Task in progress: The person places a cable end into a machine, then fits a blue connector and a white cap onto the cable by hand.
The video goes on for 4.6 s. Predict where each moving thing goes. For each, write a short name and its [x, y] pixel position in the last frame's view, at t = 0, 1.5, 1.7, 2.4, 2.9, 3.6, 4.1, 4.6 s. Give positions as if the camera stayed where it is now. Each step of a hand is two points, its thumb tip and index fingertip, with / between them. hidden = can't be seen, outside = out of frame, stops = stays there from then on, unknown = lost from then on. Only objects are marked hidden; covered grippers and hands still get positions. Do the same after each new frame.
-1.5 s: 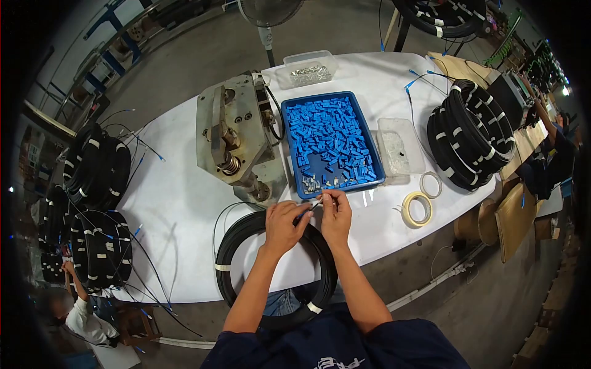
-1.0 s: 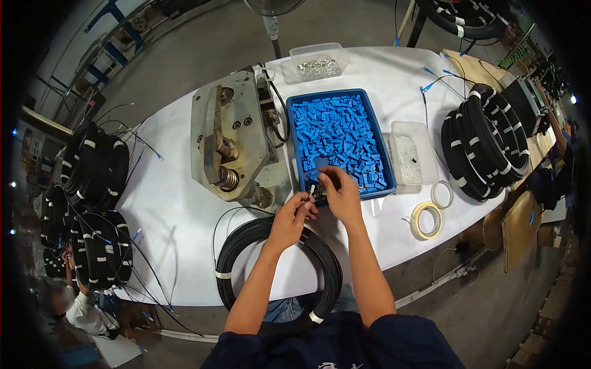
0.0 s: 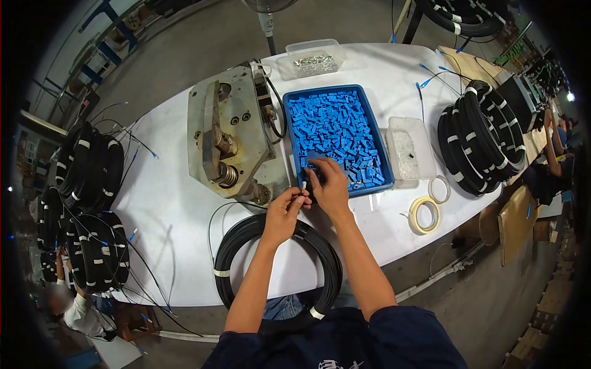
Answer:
black cable end with white tip: [304, 188] [299, 216] [298, 217] [297, 219] [299, 217] [306, 209] stops
blue plastic connector: hidden [303, 220] [302, 222] [302, 221] [305, 219] [314, 209] stops
left hand: [304, 199]/[307, 195] [298, 212]/[301, 211] [297, 211]/[301, 212] [298, 214]/[301, 213] [300, 214]/[302, 213] stops
right hand: [311, 170]/[313, 164] [306, 223]/[306, 214] [304, 225]/[304, 216] [306, 224]/[322, 199] [307, 223]/[312, 208] [311, 218]/[316, 203] stops

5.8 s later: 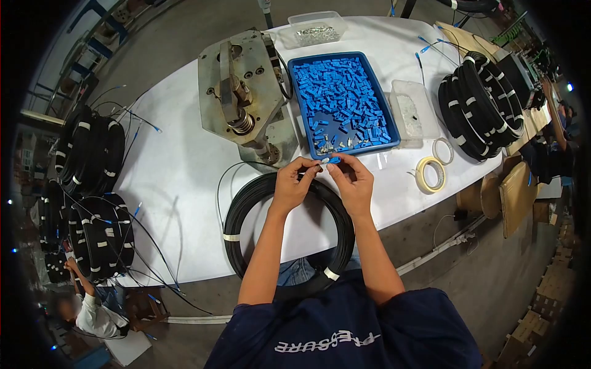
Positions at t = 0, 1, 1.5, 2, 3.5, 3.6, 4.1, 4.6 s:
right hand: [330, 167]/[332, 155] [340, 159]/[337, 155] [340, 162]/[337, 154] [339, 165]/[335, 156] [339, 163]/[335, 156] [339, 164]/[334, 157] [337, 161]/[335, 157] [328, 164]/[329, 158]

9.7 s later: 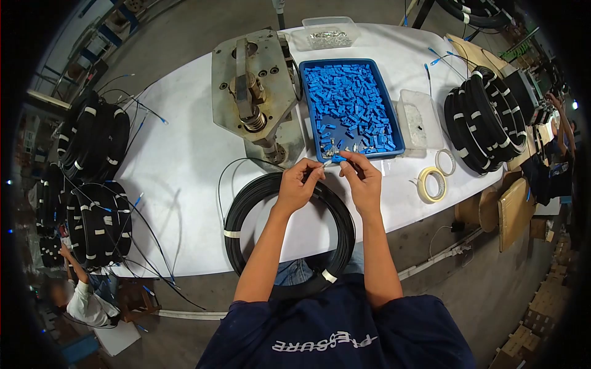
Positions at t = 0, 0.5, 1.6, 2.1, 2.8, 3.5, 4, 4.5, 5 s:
black cable end with white tip: [326, 164] [326, 164] [311, 171] [320, 168] stops
blue plastic connector: [338, 159] [337, 161] [317, 171] [335, 165] [326, 173] [330, 165] stops
right hand: [342, 164]/[340, 154] [340, 166]/[340, 154] [322, 175]/[328, 158] [335, 171]/[337, 159] [327, 179]/[327, 169] [328, 169]/[331, 161] [324, 171]/[325, 162] [327, 168]/[324, 163] [330, 167]/[327, 160]

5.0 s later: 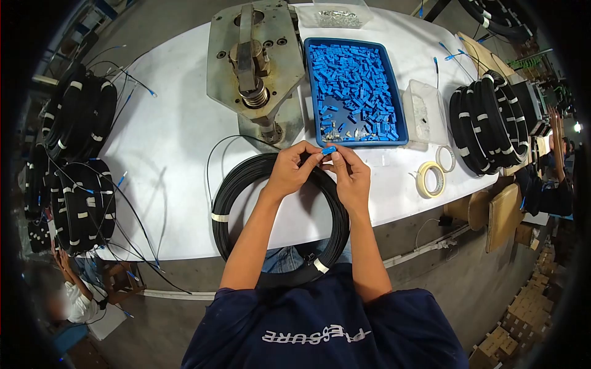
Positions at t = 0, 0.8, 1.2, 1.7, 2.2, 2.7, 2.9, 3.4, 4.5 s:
black cable end with white tip: [320, 153] [320, 157] [322, 157] [329, 154] [324, 154] [324, 157] [326, 158] [333, 159] [331, 158]
blue plastic connector: [329, 150] [329, 154] [331, 154] [340, 152] [334, 152] [336, 156] [335, 158] [352, 157] [344, 159]
right hand: [333, 153]/[329, 145] [330, 157]/[329, 150] [332, 156]/[329, 152] [341, 152]/[336, 147] [336, 152]/[332, 148] [338, 157]/[336, 152] [338, 159]/[335, 155] [353, 159]/[350, 151] [342, 165]/[346, 145]

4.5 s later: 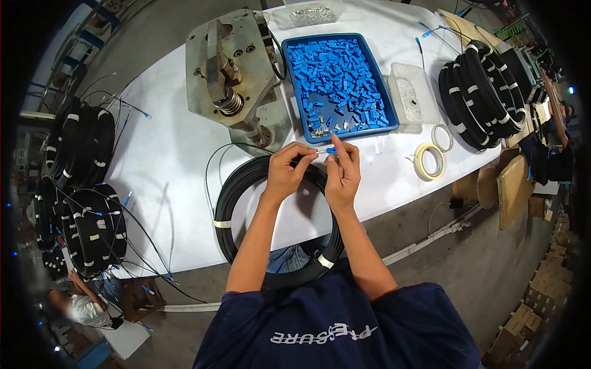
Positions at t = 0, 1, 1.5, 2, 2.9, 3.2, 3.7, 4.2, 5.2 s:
black cable end with white tip: [319, 152] [313, 153] [313, 153] [317, 153] [313, 153] [316, 154] [317, 154] [306, 155] [305, 158]
blue plastic connector: [331, 151] [322, 150] [321, 150] [328, 149] [322, 149] [324, 149] [328, 150] [315, 152] [314, 155]
right hand: [331, 158]/[331, 138] [323, 153]/[321, 147] [322, 152]/[320, 147] [331, 148]/[327, 145] [324, 150]/[323, 145] [325, 151]/[325, 146] [334, 148]/[333, 141] [325, 148]/[318, 149] [322, 149]/[314, 154]

